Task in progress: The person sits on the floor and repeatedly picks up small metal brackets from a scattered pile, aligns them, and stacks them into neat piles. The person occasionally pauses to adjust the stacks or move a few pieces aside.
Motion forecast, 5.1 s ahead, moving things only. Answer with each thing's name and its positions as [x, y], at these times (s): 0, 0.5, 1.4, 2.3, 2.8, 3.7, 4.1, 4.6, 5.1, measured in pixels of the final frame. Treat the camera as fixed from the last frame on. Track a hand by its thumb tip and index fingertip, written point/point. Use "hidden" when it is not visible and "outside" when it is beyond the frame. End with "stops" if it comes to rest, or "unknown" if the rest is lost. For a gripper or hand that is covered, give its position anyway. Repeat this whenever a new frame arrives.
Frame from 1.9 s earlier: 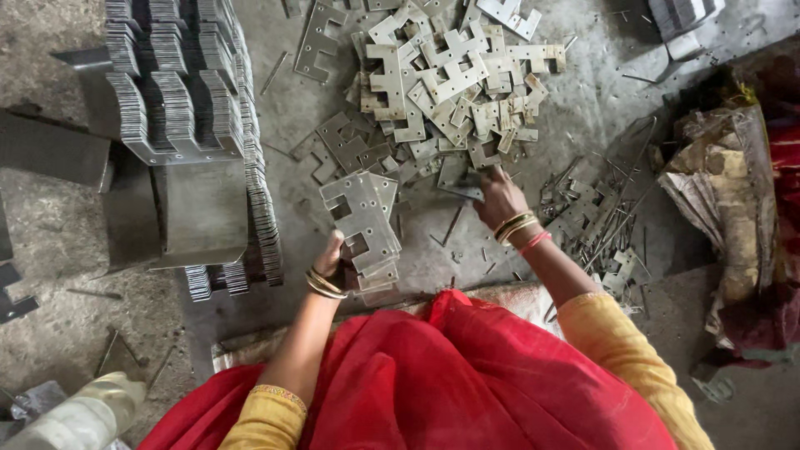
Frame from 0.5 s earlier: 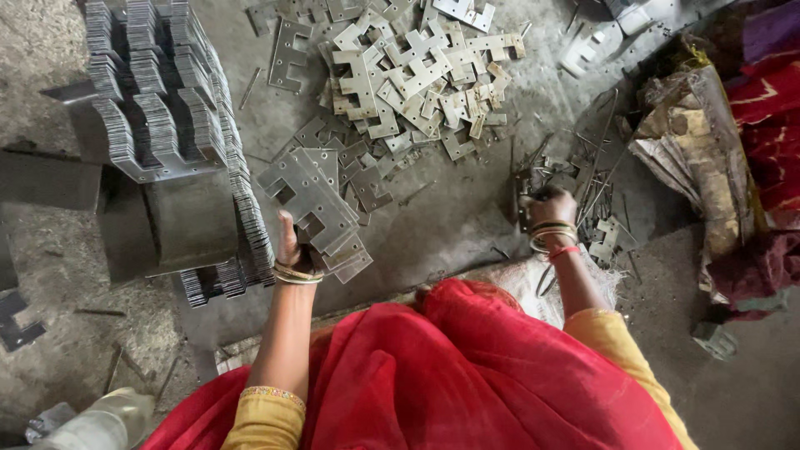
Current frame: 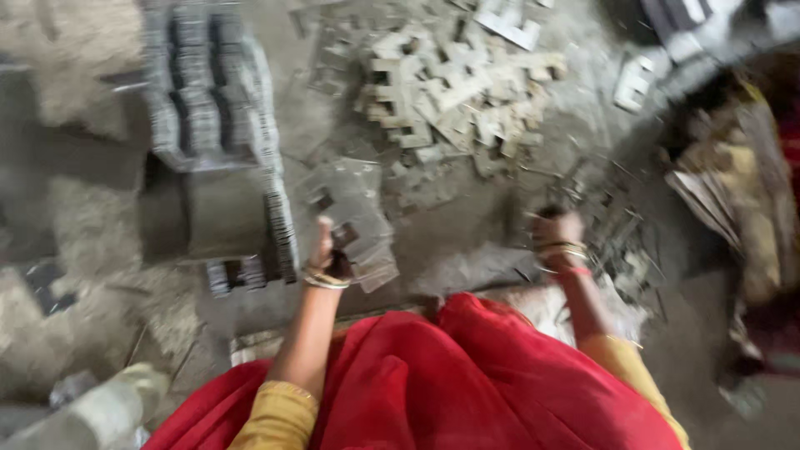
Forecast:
bunch of E-shaped metal brackets: [352, 220] [366, 252] [232, 193] [166, 179] [172, 176] hidden hidden hidden hidden
long stack of E-shaped metal brackets: [200, 85] [200, 85] [200, 85] [200, 85] [182, 90] [177, 78] [173, 77] [173, 79] [184, 80]
left hand: [322, 218]/[347, 206] [337, 231]/[365, 214] [212, 232]/[211, 185] [58, 163]/[101, 141] [19, 147]/[78, 115] [161, 140]/[150, 142] [146, 151]/[134, 135] [57, 120]/[107, 106] [43, 38]/[84, 30]
right hand: [535, 212]/[534, 218] [383, 216]/[363, 172] [204, 227]/[207, 156] [196, 205]/[202, 132] [184, 199]/[226, 125] [194, 190]/[180, 137] [199, 190]/[186, 143] [194, 190]/[191, 134] [191, 82]/[214, 38]

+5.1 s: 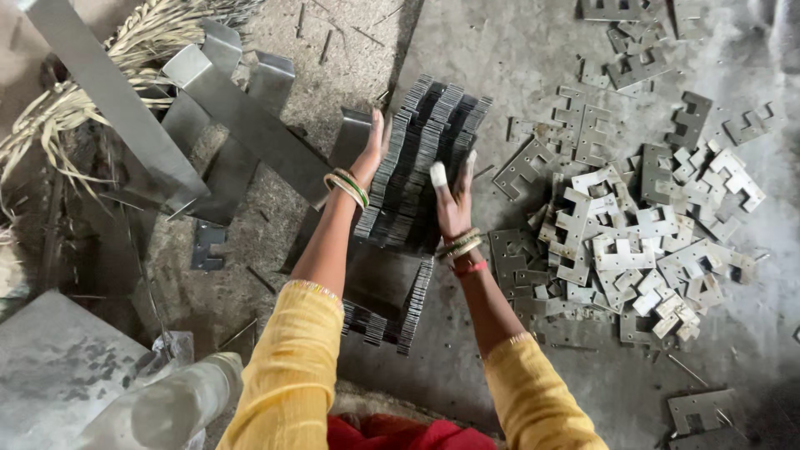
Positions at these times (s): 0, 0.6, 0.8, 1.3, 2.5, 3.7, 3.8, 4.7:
long stack of E-shaped metal brackets: [420, 162] [427, 172] [424, 170] [428, 167] [449, 188] stops
shiny E-shaped metal bracket: hidden hidden hidden hidden hidden [740, 442] [740, 442] [728, 428]
left hand: [371, 114]/[383, 109] [402, 87]/[405, 84] [388, 87]/[389, 86] [370, 162]/[376, 156] [510, 268]/[510, 243] [565, 359]/[564, 349] [571, 365]/[571, 357] [589, 361]/[584, 344]
right hand: [438, 173]/[473, 149] [474, 130]/[481, 104] [478, 137]/[480, 106] [439, 203]/[471, 186] [769, 333]/[788, 302] outside outside [770, 433]/[743, 401]

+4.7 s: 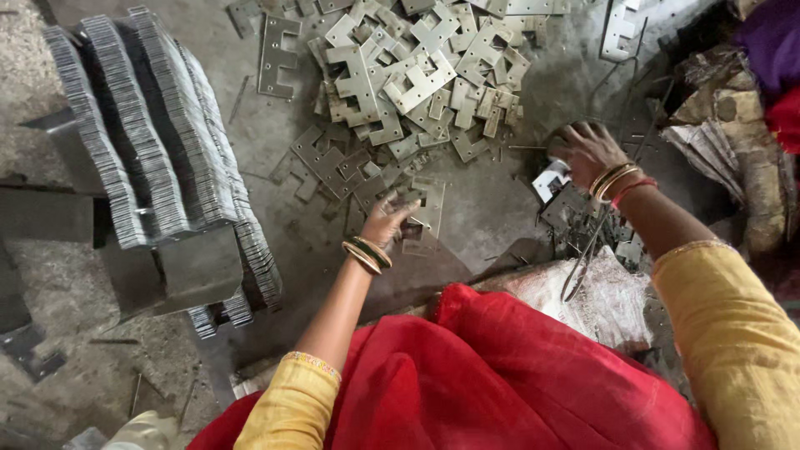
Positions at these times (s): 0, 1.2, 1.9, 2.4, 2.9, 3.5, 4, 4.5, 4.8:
bunch of E-shaped metal brackets: [422, 215] [427, 217] [402, 223] [419, 197] [433, 201] [388, 243] [353, 205] [286, 221] [312, 254]
left hand: [416, 203]/[411, 189] [416, 227]/[404, 200] [393, 220]/[392, 211] [396, 217]/[387, 207] [378, 211]/[361, 188] [377, 220]/[380, 214] [336, 179]/[348, 173] [241, 202]/[252, 186] [295, 225]/[281, 217]
right hand: [573, 166]/[548, 152] [433, 223]/[428, 203] [431, 231]/[431, 219] [428, 207]/[433, 185] [438, 209]/[439, 186] [424, 214]/[430, 190] [461, 201]/[460, 184] [393, 197]/[361, 166] [454, 390]/[416, 343]

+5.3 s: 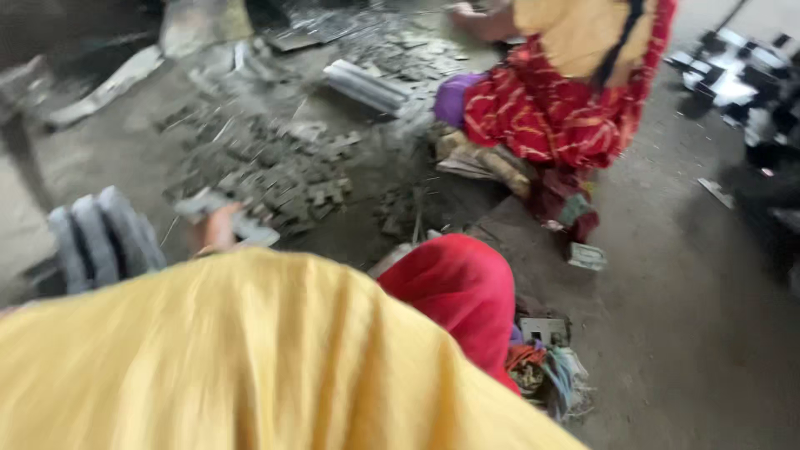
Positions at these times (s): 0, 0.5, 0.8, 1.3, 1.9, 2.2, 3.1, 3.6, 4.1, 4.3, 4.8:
bunch of E-shaped metal brackets: [228, 217] [237, 199] [188, 230] [182, 281] [232, 290] [233, 291] [271, 276] [284, 281] [293, 289] [283, 279] [273, 278]
left hand: [264, 225]/[250, 222] [233, 180]/[214, 178] [196, 208]/[187, 210] [173, 258]/[179, 255] [230, 271]/[234, 275] [232, 272]/[236, 273] [268, 261]/[272, 263] [280, 274]/[282, 278] [288, 281]/[288, 282] [281, 275]/[285, 273] [268, 271]/[272, 265]
right hand: [252, 357]/[219, 345] [169, 370]/[132, 364] [130, 321]/[88, 311] [291, 115]/[281, 107] [310, 175]/[312, 166] [329, 170]/[323, 167] [319, 244]/[317, 236] [354, 198]/[340, 194] [341, 188]/[331, 176] [351, 214]/[343, 201] [340, 216]/[341, 209]

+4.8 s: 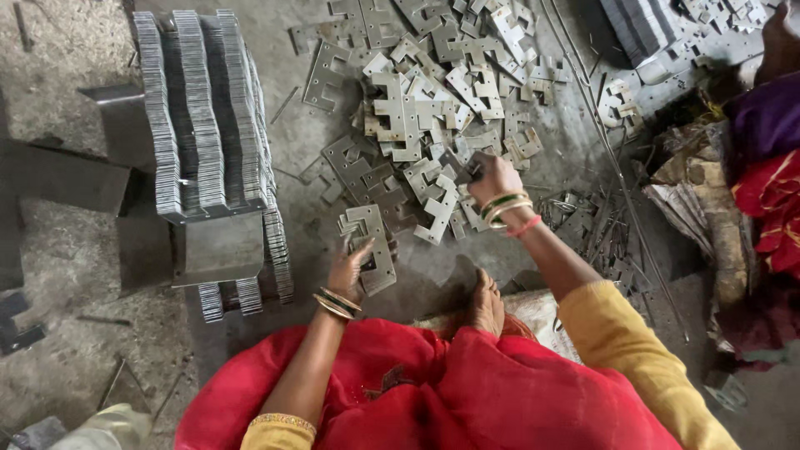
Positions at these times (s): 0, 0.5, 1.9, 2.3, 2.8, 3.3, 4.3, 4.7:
bunch of E-shaped metal brackets: [370, 247] [363, 258] [361, 259] [366, 258] [364, 261] [367, 260] [362, 259] [353, 266]
E-shaped metal bracket: hidden hidden [485, 208] [440, 204] hidden hidden hidden hidden
left hand: [371, 241]/[370, 224] [349, 234]/[367, 232] [370, 256]/[365, 238] [367, 251]/[373, 236] [332, 230]/[377, 238] [334, 235]/[365, 231] [330, 232]/[368, 236] [328, 237]/[366, 241]
right hand: [467, 185]/[469, 172] [445, 226]/[423, 215] [504, 200]/[492, 182] [467, 206]/[465, 180] [486, 225]/[468, 202] [420, 223]/[438, 193] [441, 213]/[440, 195] [445, 180]/[429, 152]

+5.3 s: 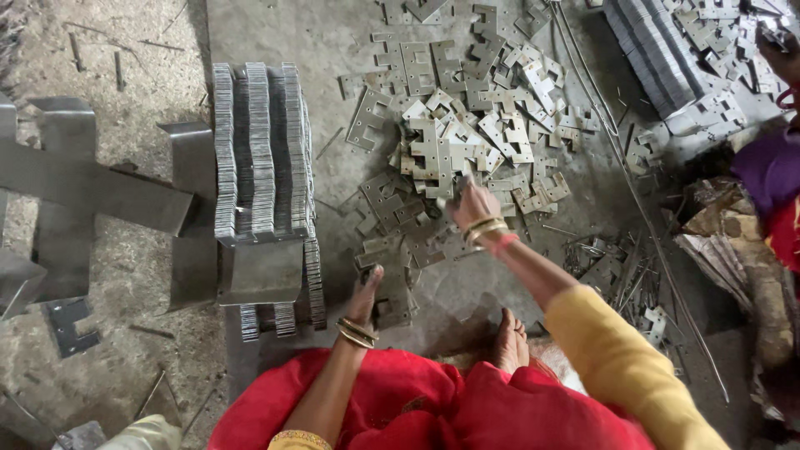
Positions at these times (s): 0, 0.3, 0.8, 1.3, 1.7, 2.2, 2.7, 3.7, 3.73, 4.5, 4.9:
bunch of E-shaped metal brackets: [389, 288] [383, 280] [379, 298] [388, 283] [388, 285] [392, 296] [394, 283] [395, 271] [393, 273] [373, 279] [378, 287]
E-shaped metal bracket: hidden hidden hidden [452, 168] [445, 198] hidden hidden hidden hidden hidden hidden
left hand: [378, 270]/[382, 263] [376, 267]/[382, 260] [371, 281]/[368, 270] [358, 258]/[392, 260] [377, 274]/[391, 270] [376, 279]/[385, 278] [388, 275]/[395, 269] [366, 256]/[399, 260] [365, 257]/[398, 260] [350, 271]/[379, 266] [350, 268]/[378, 263]
right hand: [450, 209]/[458, 197] [460, 208]/[462, 202] [428, 154]/[454, 141] [429, 219]/[427, 200] [447, 211]/[458, 190] [480, 171]/[466, 153] [478, 211]/[465, 185] [454, 231]/[442, 203] [454, 231]/[446, 201] [433, 230]/[440, 215] [411, 249]/[391, 223]

